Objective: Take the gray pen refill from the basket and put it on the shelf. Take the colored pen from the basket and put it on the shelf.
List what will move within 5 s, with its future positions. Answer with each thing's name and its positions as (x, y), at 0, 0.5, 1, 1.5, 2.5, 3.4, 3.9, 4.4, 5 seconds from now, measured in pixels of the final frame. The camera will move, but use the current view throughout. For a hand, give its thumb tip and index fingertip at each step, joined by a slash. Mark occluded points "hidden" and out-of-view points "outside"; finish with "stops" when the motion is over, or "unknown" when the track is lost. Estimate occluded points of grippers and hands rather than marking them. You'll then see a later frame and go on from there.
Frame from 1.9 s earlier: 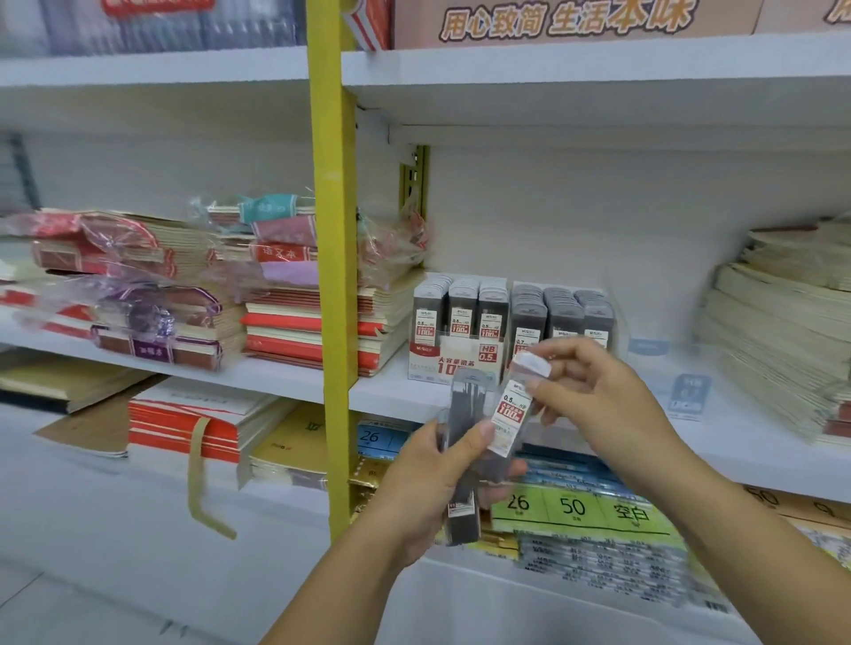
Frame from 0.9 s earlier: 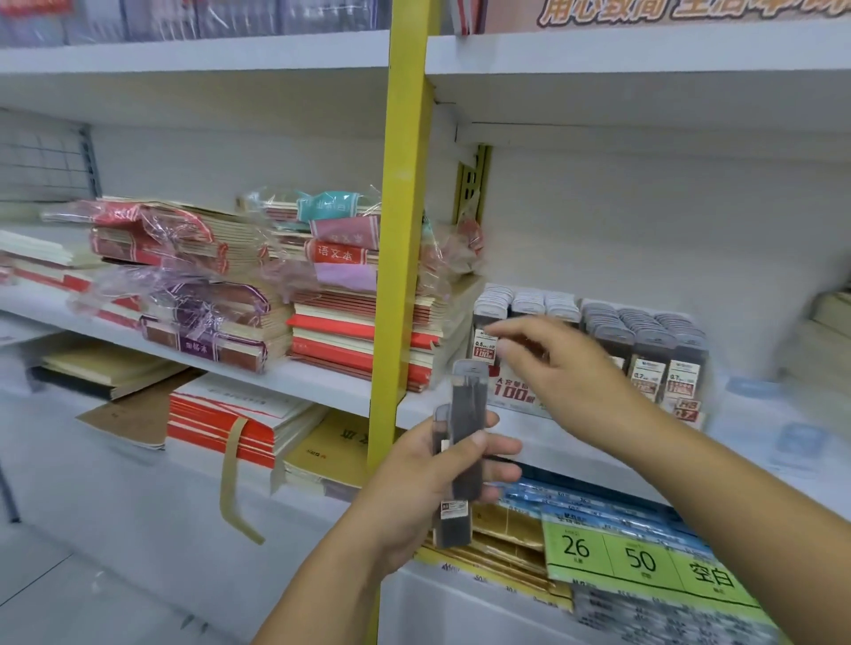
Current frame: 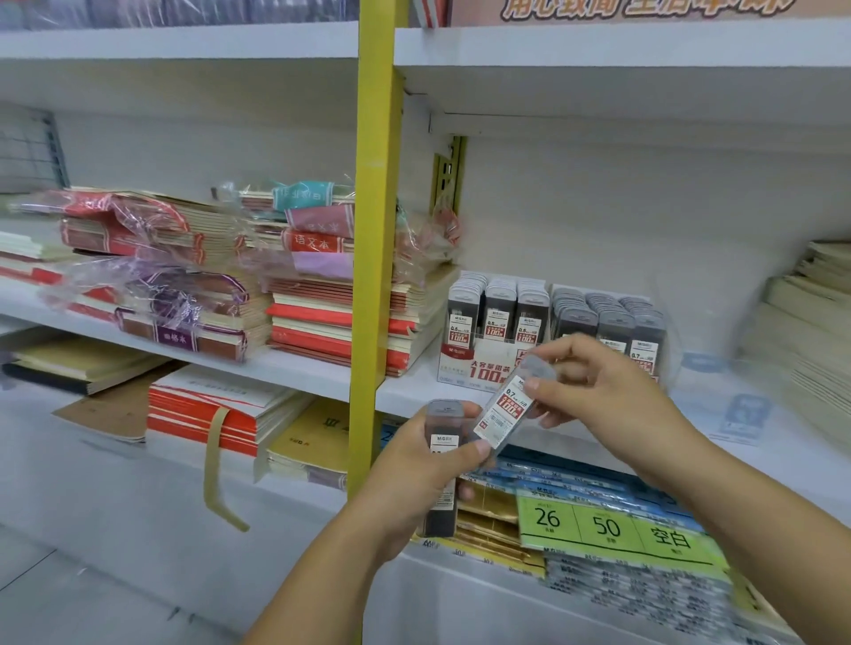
gray refill case, 0.7 label: (507, 408) (593, 266) (661, 325) (652, 357) hidden hidden hidden hidden hidden
gray refill case, 0.7 label: (443, 469) (453, 429) (525, 433) (557, 434) (655, 360) hidden hidden hidden hidden
left hand: (486, 439)/(480, 410) (467, 395)/(479, 384) (532, 404)/(541, 394) (562, 433)/(572, 421) (597, 435)/(583, 361) outside outside outside outside
right hand: (523, 381)/(523, 361) (608, 230)/(604, 200) (663, 299)/(672, 271) (659, 335)/(656, 303) (652, 322)/(644, 312) outside outside outside outside

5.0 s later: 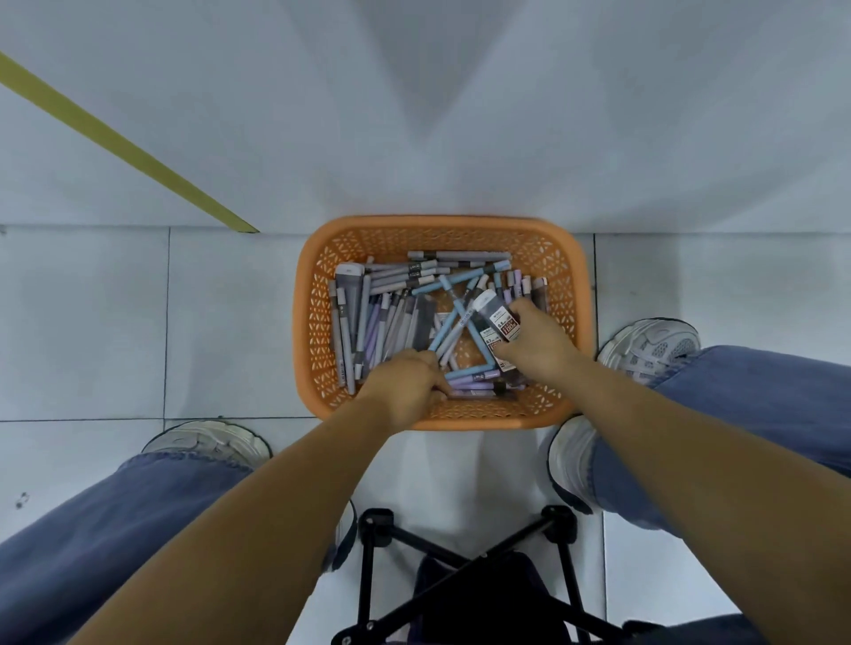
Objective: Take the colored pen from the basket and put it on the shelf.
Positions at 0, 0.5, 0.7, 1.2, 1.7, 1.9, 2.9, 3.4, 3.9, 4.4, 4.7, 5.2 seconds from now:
gray refill case, 0.5 label: (500, 321) (497, 328) (504, 337) (473, 312) (417, 321) (436, 315) hidden hidden hidden hidden hidden hidden
left hand: (445, 388)/(449, 379) (434, 400)/(432, 385) (437, 401)/(434, 394) (355, 339)/(355, 332) (336, 331)/(337, 326) (345, 335)/(348, 325) unknown
right hand: (493, 348)/(499, 319) (497, 343)/(489, 320) (499, 353)/(493, 332) (461, 329)/(456, 322) (397, 327)/(431, 312) (413, 329)/(427, 321) unknown

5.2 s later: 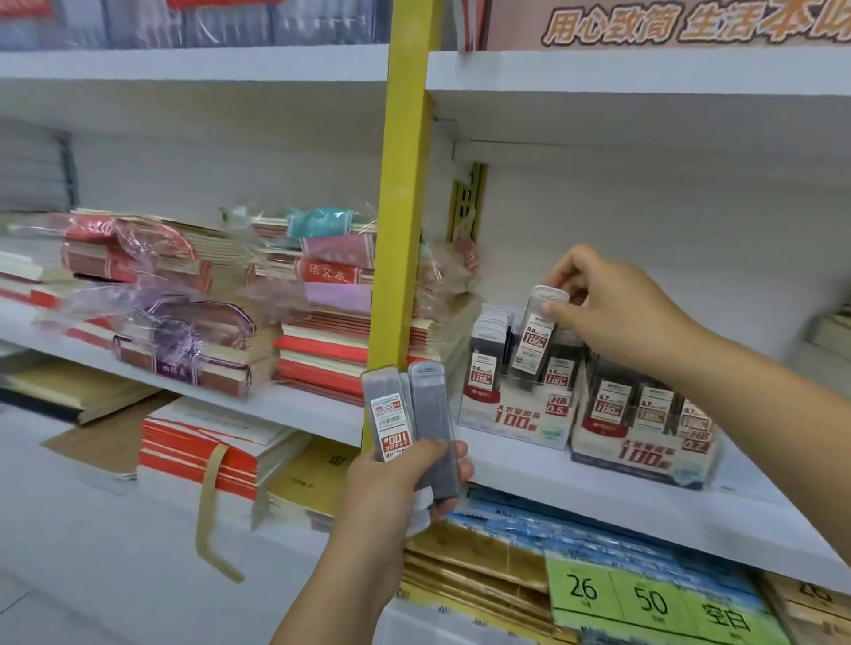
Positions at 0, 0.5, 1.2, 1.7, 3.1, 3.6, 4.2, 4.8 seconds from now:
gray refill case, 0.5 label: (535, 338) (530, 351) (523, 369) (523, 369) (523, 369) (523, 369) hidden hidden
gray refill case, 0.7 label: (433, 430) (475, 442) (545, 448) (658, 349) (702, 414) stops
gray refill case, 0.5 label: (394, 443) (431, 450) (462, 459) (476, 457) (644, 513) (631, 428) (523, 367) (528, 368)
gray refill case, 0.5 label: hidden hidden hidden hidden (547, 468) (496, 447) (474, 429) (537, 436)
gray refill case, 0.7 label: hidden hidden hidden hidden (529, 463) (477, 439) (443, 425) (451, 440)
gray refill case, 0.5 label: hidden hidden hidden hidden (515, 465) (463, 442) (424, 428) (429, 439)
left hand: (446, 440)/(443, 438) (482, 455)/(475, 443) (505, 482)/(496, 455) (521, 457)/(513, 469) (611, 509)/(593, 486) (524, 460)/(522, 464) (485, 430)/(488, 406) (504, 463)/(495, 434)
right hand: (535, 301)/(545, 288) (507, 373)/(492, 337) (557, 420)/(555, 380) (669, 322)/(700, 281) (663, 513)/(652, 477) (622, 418)/(643, 358) (519, 331)/(518, 316) (573, 429)/(577, 417)

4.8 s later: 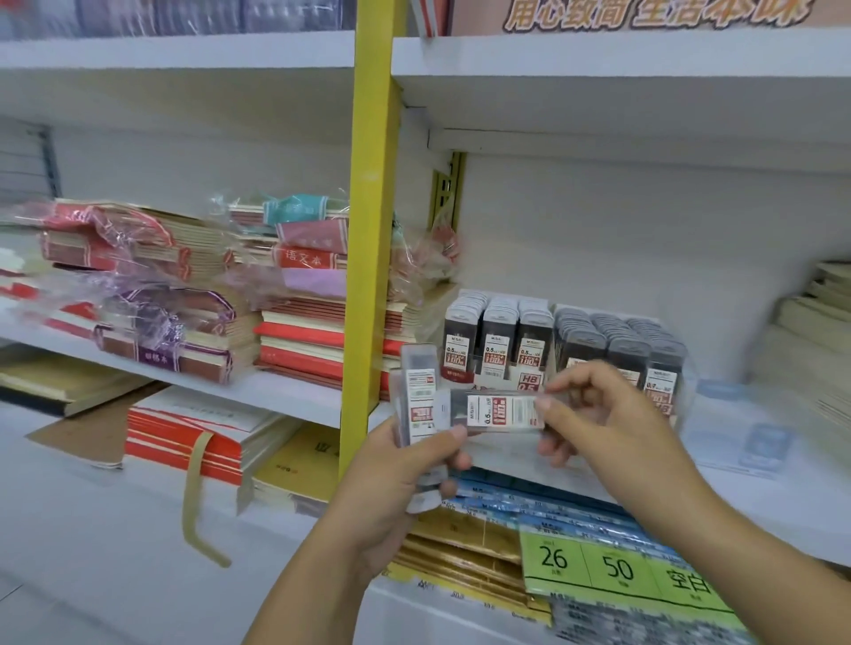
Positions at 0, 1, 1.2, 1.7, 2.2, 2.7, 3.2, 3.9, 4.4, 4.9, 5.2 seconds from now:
gray refill case, 0.5 label: (505, 411) (495, 346) (494, 347) (496, 348) (496, 348) (496, 348) (496, 348) (496, 348) (496, 348) hidden hidden
gray refill case, 0.7 label: (422, 415) (425, 399) (433, 401) (467, 404) (493, 452) (712, 331) (660, 391) stops
gray refill case, 0.5 label: (400, 415) (400, 407) (406, 406) (409, 425) (419, 418) (492, 431) (549, 459) (586, 474) (596, 475) (506, 319) (497, 348)
left hand: (470, 434)/(466, 410) (432, 396)/(442, 385) (442, 403)/(448, 383) (459, 432)/(459, 401) (464, 417)/(464, 412) (502, 413)/(520, 408) (565, 446)/(574, 448) (561, 489)/(541, 442) (561, 445)/(570, 416) (477, 414)/(440, 347) (482, 417)/(449, 350)
right hand: (537, 403)/(541, 391) (494, 320)/(484, 300) (496, 321)/(487, 294) (505, 387)/(510, 363) (486, 442)/(465, 371) (707, 325)/(754, 273) (693, 371)/(692, 330) (644, 499)/(633, 440) (591, 478)/(587, 390) (509, 303)/(526, 275) (500, 321)/(505, 308)

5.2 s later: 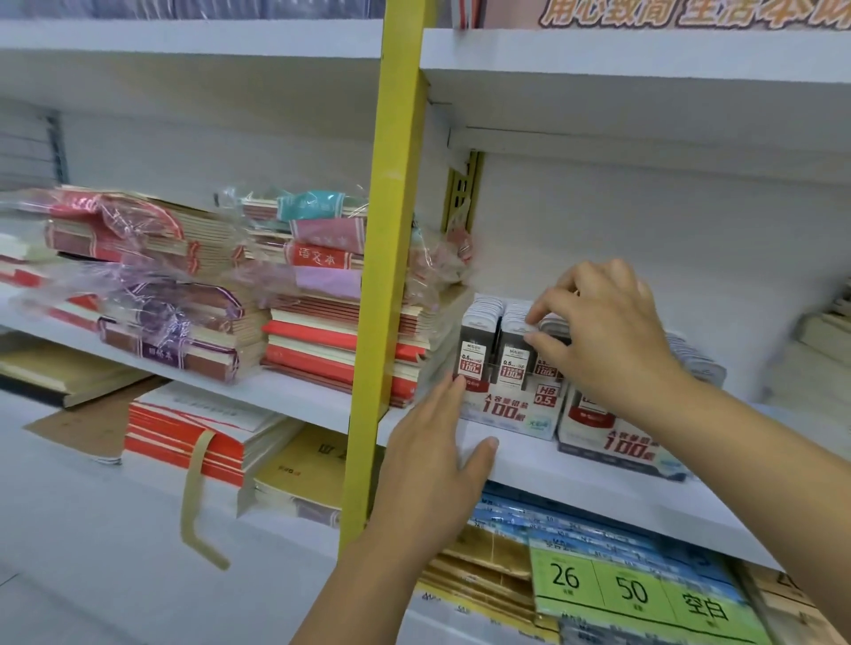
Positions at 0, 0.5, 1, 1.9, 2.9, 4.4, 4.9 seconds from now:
left hand: (497, 428)/(465, 357) outside outside outside outside outside outside
right hand: (520, 329)/(524, 315) outside outside outside outside outside outside

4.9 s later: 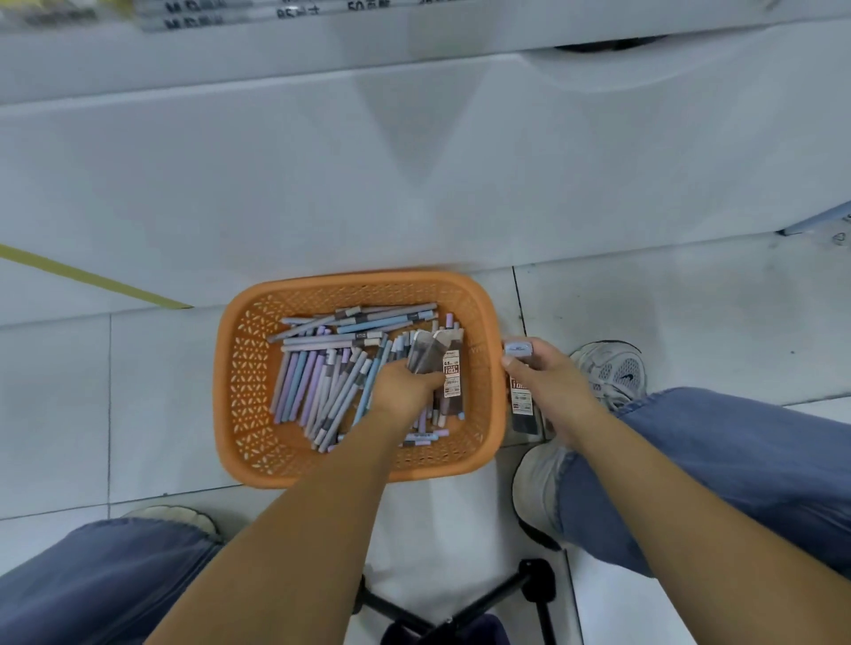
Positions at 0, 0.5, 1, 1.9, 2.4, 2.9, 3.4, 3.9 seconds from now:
gray refill case, 0.7 label: (452, 371) (374, 351) hidden hidden hidden hidden hidden hidden
gray refill case, 0.5 label: (521, 388) (299, 349) hidden hidden hidden hidden hidden hidden
gray refill case, white cap: (423, 359) (206, 310) hidden hidden hidden hidden hidden hidden
left hand: (439, 378)/(433, 384) (310, 338)/(300, 361) unknown
right hand: (504, 359)/(497, 350) (326, 308)/(318, 286) unknown

